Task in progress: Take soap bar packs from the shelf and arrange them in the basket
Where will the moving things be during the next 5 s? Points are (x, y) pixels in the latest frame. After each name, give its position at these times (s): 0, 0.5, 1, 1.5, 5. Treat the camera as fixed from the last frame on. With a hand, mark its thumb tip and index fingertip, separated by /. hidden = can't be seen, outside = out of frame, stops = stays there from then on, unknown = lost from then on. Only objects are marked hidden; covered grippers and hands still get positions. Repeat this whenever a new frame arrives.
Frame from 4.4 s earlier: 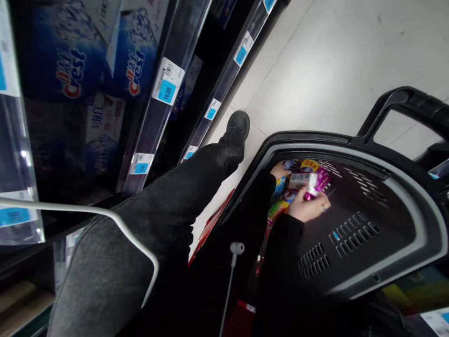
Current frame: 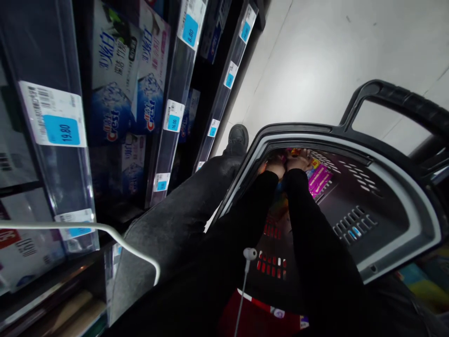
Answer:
right hand: (286, 149)/(299, 150) (287, 150)/(287, 154) (288, 151)/(293, 152) unknown

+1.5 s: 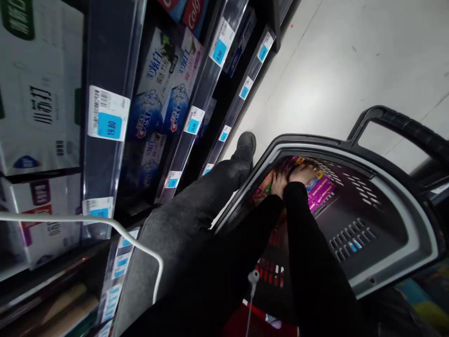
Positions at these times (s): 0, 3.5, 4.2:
left hand: (282, 183)/(286, 174) (276, 193)/(277, 174) unknown

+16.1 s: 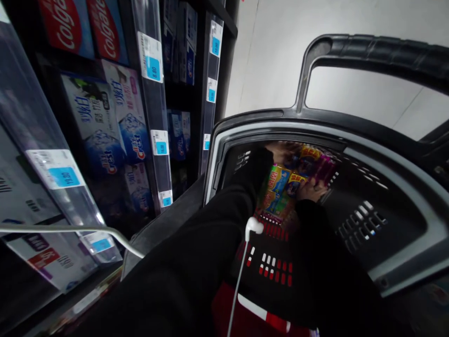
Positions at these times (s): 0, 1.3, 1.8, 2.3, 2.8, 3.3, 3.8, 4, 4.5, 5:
gray shopping basket: (316, 215) (301, 232) (305, 239) (306, 230) (312, 232) (314, 231) (304, 222) (301, 219) (304, 226) (308, 231)
orange soap multipack: hidden hidden hidden hidden (259, 176) (266, 170) (266, 177) stops
small yellow soap bar: hidden hidden hidden (312, 224) (312, 224) (312, 224) (312, 224) (313, 226) (298, 206) (281, 165)
left hand: (288, 156)/(289, 150) (235, 189)/(215, 154) (232, 209)/(228, 203) (235, 199)/(227, 195) (233, 197)/(224, 196) (233, 197)/(224, 193) (233, 190)/(222, 178) (233, 188)/(219, 173) (236, 187)/(220, 172) (238, 191)/(222, 176)

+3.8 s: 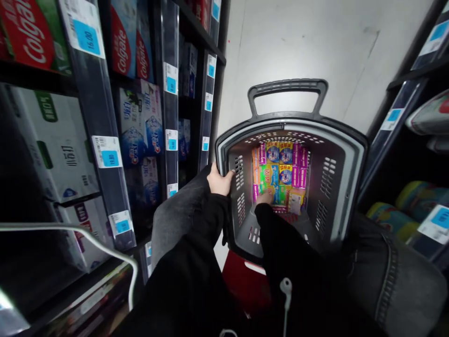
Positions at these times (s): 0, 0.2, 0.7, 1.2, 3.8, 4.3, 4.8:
gray shopping basket: (286, 187) (284, 186) (288, 191) (291, 191) (296, 194) (292, 190) (292, 188)
orange soap multipack: (256, 167) (256, 167) (256, 167) (256, 167) (257, 166) (258, 165) (267, 166)
small yellow soap bar: (296, 200) (297, 199) (283, 185) (267, 154) hidden hidden hidden
right hand: (262, 191)/(265, 188) (282, 199)/(300, 200) (276, 189)/(290, 187) (258, 158)/(275, 154) (259, 151)/(262, 152) (270, 161)/(271, 161) (275, 147)/(262, 147)

